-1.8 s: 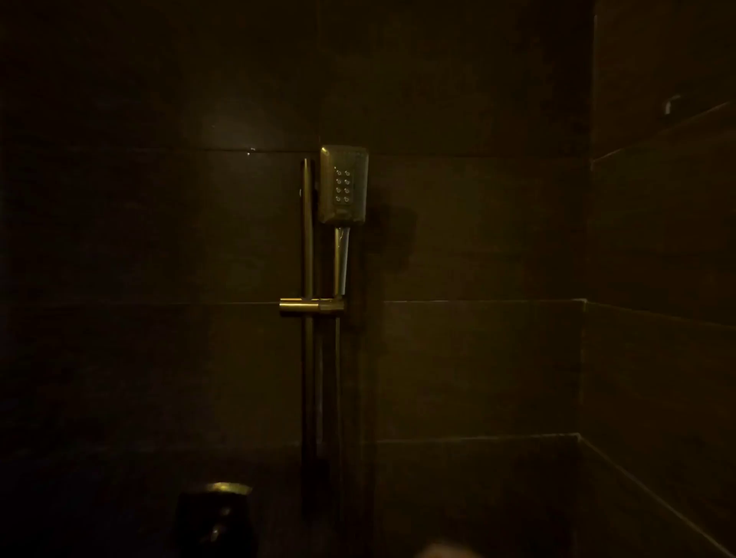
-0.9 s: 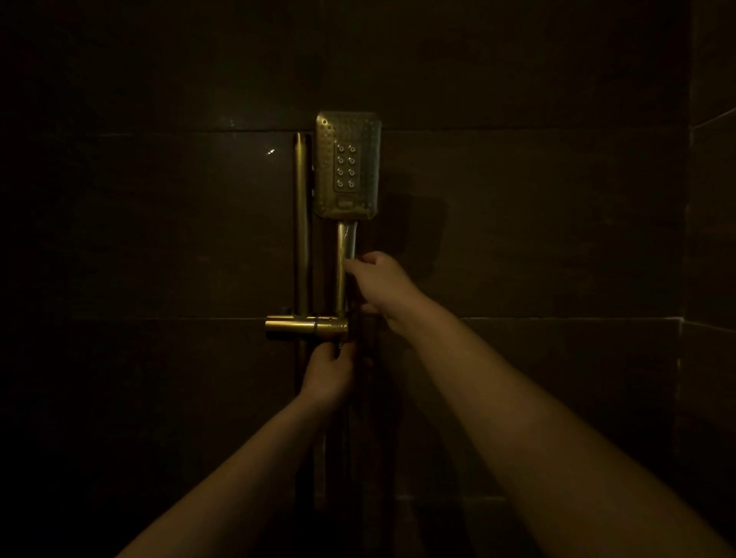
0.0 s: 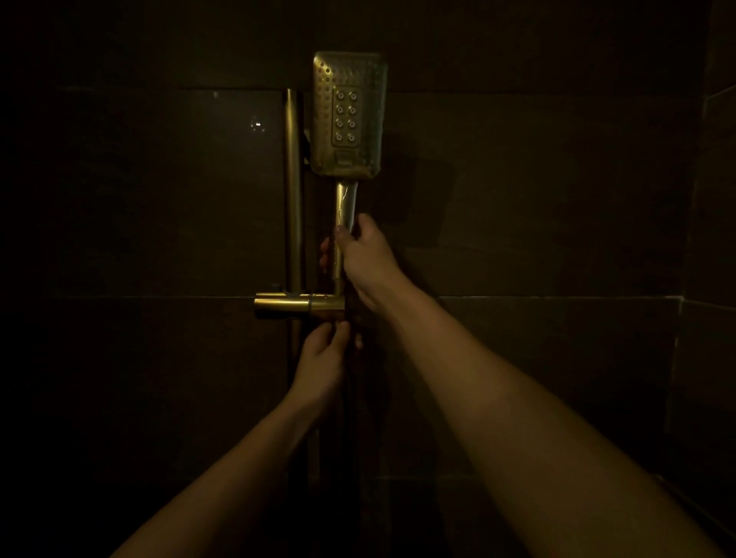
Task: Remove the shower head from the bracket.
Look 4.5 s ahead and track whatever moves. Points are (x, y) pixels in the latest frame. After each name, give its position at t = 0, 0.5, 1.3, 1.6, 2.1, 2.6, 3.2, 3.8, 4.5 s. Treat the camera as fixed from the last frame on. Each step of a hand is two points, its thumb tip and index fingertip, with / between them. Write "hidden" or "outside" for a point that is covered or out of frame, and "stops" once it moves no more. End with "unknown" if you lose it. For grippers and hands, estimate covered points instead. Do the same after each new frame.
rectangular chrome shower head: (346, 161) (382, 143) (422, 200) (425, 205) (434, 202) (424, 197) (421, 205) (408, 215) (416, 208)
flexible metal shower hose: (344, 431) (369, 425) (412, 448) (416, 450) (407, 451) (405, 452) (404, 456) (407, 458) (401, 457)
left hand: (347, 321)/(364, 336) (369, 323)/(389, 335) (428, 319)/(439, 327) (431, 329)/(437, 340) (431, 331)/(423, 326) (424, 334)/(418, 326) (425, 343)/(415, 335) (415, 362)/(419, 359) (412, 355)/(417, 349)
right hand: (336, 229)/(336, 219) (373, 213)/(371, 205) (414, 252)/(402, 250) (414, 259)/(402, 259) (417, 255)/(404, 252) (411, 252)/(396, 249) (408, 259)/(395, 255) (400, 269)/(386, 267) (402, 261)/(388, 259)

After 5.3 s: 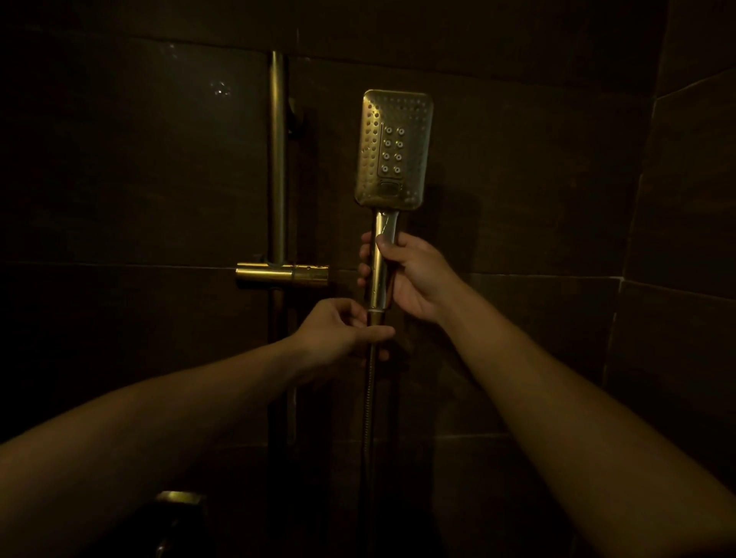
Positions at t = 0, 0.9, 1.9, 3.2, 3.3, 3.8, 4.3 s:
left hand: (388, 331)/(377, 324) (394, 320)/(393, 316) (394, 318)/(399, 313) (396, 329)/(383, 315) (392, 327)/(384, 317) (394, 322)/(380, 315) (398, 327)/(384, 317)
right hand: (374, 242)/(361, 240) (381, 233)/(367, 231) (381, 229)/(368, 230) (377, 231)/(364, 232) stops

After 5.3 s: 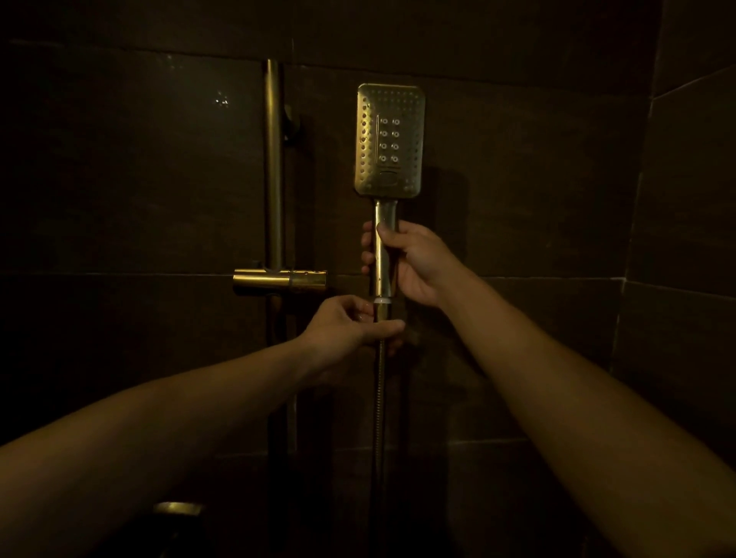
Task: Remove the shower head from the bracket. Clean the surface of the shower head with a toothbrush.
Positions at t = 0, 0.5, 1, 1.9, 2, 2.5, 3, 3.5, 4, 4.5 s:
rectangular chrome shower head: (388, 179) (391, 180) (391, 180) (395, 174) (394, 171) (394, 171) (400, 175) (384, 175) (391, 170) (401, 170)
flexible metal shower hose: (379, 426) (370, 429) (366, 430) (353, 416) (353, 407) (325, 363) (318, 374) (318, 382) stops
left hand: (398, 329)/(389, 318) (398, 327)/(382, 318) (381, 320)/(392, 321) (365, 295)/(366, 286) (366, 283)/(363, 274) (337, 235)/(329, 208) (335, 254)/(325, 229) (329, 262)/(330, 247) (326, 265)/(320, 263) (325, 261)/(317, 261)

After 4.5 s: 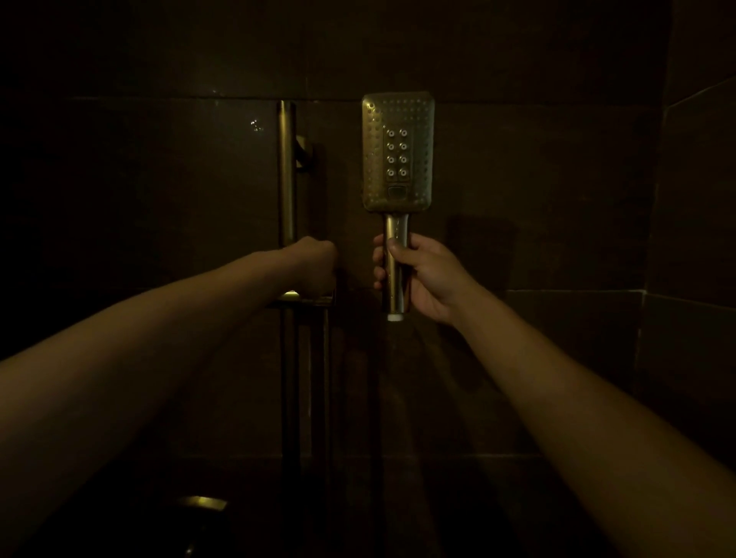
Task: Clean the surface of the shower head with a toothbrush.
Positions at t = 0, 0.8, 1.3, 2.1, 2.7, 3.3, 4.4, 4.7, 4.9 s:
rectangular chrome shower head: (397, 193) (397, 200) (409, 231) (322, 400) outside hidden hidden hidden hidden
flexible metal shower hose: (327, 391) (327, 396) (325, 434) (325, 434) (325, 434) hidden hidden hidden hidden
left hand: (333, 277)/(326, 276) (330, 290)/(330, 283) (400, 329)/(381, 309) outside/(302, 517) unknown
right hand: (387, 245)/(373, 242) (385, 251)/(373, 247) (395, 279)/(383, 274) (307, 484)/(303, 435) outside unknown

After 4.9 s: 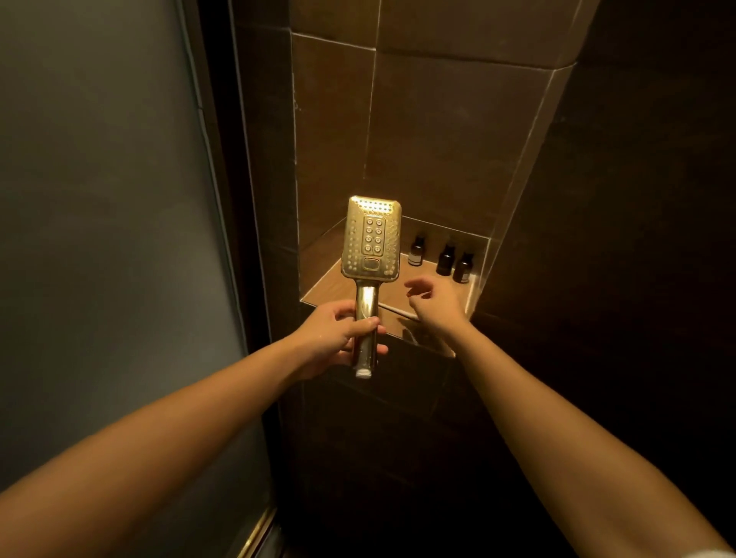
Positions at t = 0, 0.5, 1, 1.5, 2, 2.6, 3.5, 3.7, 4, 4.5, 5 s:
rectangular chrome shower head: (370, 269) (361, 258) (345, 245) (342, 245) (334, 247) (343, 249) (336, 253) (343, 255) stops
white toothbrush: (398, 312) (390, 308) (429, 276) (375, 260) (364, 263) (392, 244) (383, 259) (371, 270) (384, 264) (398, 245) (383, 261)
left hand: (375, 323)/(379, 312) (365, 305)/(367, 296) (350, 292)/(352, 284) (339, 287)/(346, 287) (324, 268)/(324, 286) (334, 271)/(337, 287) (328, 276)/(328, 295) stops
right hand: (413, 296)/(405, 281) (398, 313)/(396, 309) (430, 285)/(422, 285) (379, 262)/(372, 269) (369, 267)/(365, 270) (394, 248)/(386, 258) (386, 262)/(378, 270) (378, 276)/(371, 285) (388, 268)/(382, 275) (404, 251)/(395, 256) (388, 267)/(380, 273)

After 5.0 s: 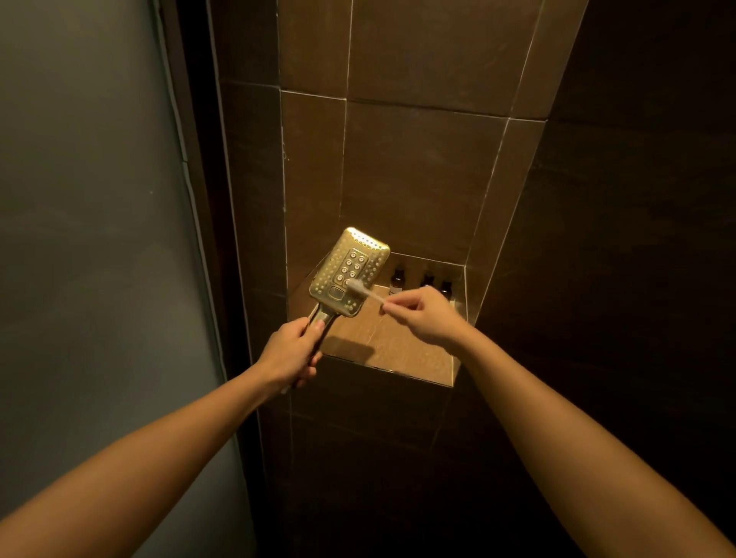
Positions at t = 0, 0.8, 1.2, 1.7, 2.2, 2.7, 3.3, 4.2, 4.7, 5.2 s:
rectangular chrome shower head: (337, 296) (337, 302) (335, 303) (335, 305) (329, 299) (324, 296) (325, 301) (329, 283) (331, 289) (334, 294)
white toothbrush: (381, 300) (365, 308) (360, 314) (384, 280) (379, 272) (342, 303) (367, 271) (339, 298) (342, 296) (346, 295)
left hand: (324, 320)/(326, 341) (321, 329)/(323, 348) (319, 330)/(321, 349) (319, 331)/(319, 349) (315, 327)/(314, 341) (309, 325)/(309, 337) (310, 330)/(307, 342) (315, 312)/(313, 325) (316, 317)/(313, 328) (319, 319)/(315, 332)
right hand: (386, 306)/(378, 313) (370, 314)/(363, 324) (365, 322)/(359, 333) (388, 285)/(380, 295) (382, 276)/(373, 287) (346, 309)/(337, 317) (370, 277)/(361, 286) (344, 300)/(333, 312) (347, 300)/(336, 311) (352, 299)/(342, 311)

